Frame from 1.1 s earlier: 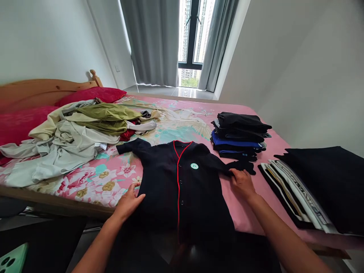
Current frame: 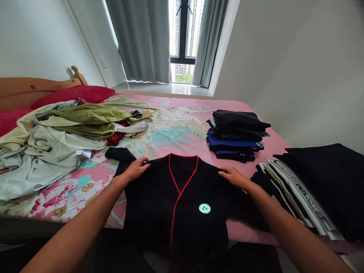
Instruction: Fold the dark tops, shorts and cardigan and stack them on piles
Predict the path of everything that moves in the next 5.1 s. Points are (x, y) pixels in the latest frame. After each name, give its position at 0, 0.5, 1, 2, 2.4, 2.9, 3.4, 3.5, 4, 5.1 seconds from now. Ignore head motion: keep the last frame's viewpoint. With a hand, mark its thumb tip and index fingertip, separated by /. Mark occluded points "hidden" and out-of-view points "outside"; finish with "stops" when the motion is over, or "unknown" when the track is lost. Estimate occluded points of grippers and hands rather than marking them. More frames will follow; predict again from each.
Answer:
dark cardigan with red trim: (179, 209) (163, 202) (166, 158) (175, 171) (177, 181) (176, 179) stops
right hand: (219, 172)/(218, 175) (251, 106)/(245, 116) (215, 126)/(214, 125) (227, 198)/(224, 190) (209, 221)/(206, 214) (184, 210)/(182, 208) (183, 213)/(181, 213) (182, 210)/(182, 215) (184, 208)/(181, 215) (182, 212)/(183, 216)

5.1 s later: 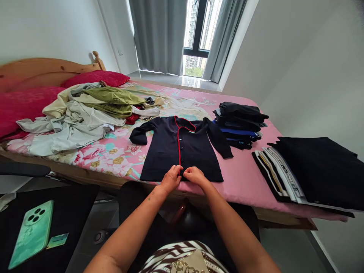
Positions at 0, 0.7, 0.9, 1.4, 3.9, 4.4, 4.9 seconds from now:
dark cardigan with red trim: (181, 149) (181, 148) (181, 149) (180, 150) hidden hidden (171, 156)
left hand: (178, 176)/(183, 170) (176, 173)/(177, 170) (160, 172)/(157, 165) unknown
right hand: (185, 174)/(185, 177) (204, 167)/(204, 167) (218, 169)/(221, 169) (213, 168)/(214, 170) unknown

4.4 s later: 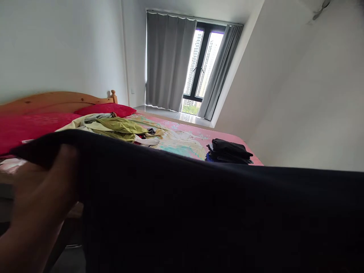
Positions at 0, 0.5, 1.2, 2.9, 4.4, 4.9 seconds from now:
dark cardigan with red trim: hidden (169, 187) (169, 189) (176, 192) (176, 192) (177, 186)

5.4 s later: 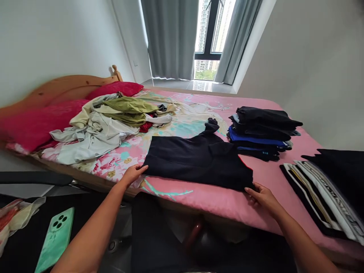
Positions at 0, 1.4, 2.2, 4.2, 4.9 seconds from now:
dark cardigan with red trim: (196, 161) (195, 159) (200, 176) (195, 172) (198, 173)
left hand: (148, 167)/(147, 170) (152, 161)/(149, 161) (153, 172)/(148, 175) (179, 173)/(180, 171) (191, 174)/(192, 166)
right hand: (245, 188)/(247, 186) (246, 177)/(246, 182) (266, 205)/(268, 201) (254, 165)/(255, 167) (235, 147)/(237, 147)

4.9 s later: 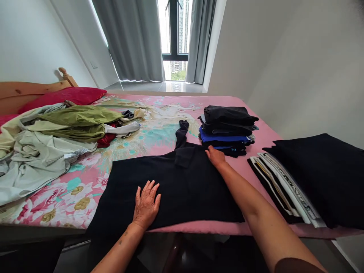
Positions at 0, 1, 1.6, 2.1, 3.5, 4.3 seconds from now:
dark cardigan with red trim: (168, 190) (168, 187) (167, 186) (175, 192) (169, 192) (172, 191)
left hand: (159, 195)/(160, 184) (163, 193)/(163, 183) (190, 196)/(187, 181) (168, 207)/(169, 195) (108, 215)/(110, 211) (142, 223)/(144, 204)
right hand: (205, 152)/(208, 151) (234, 186)/(239, 198) (241, 189)/(245, 192) (233, 206)/(237, 206) (229, 196)/(233, 203) (196, 224)/(191, 207)

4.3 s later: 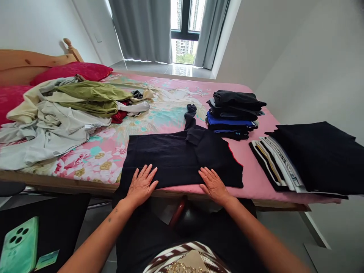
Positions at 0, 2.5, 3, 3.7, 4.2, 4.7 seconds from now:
left hand: (156, 181)/(157, 168) (118, 175)/(131, 166) (123, 172)/(135, 167) (129, 182)/(134, 178) (143, 179)/(154, 177) (167, 177)/(170, 166)

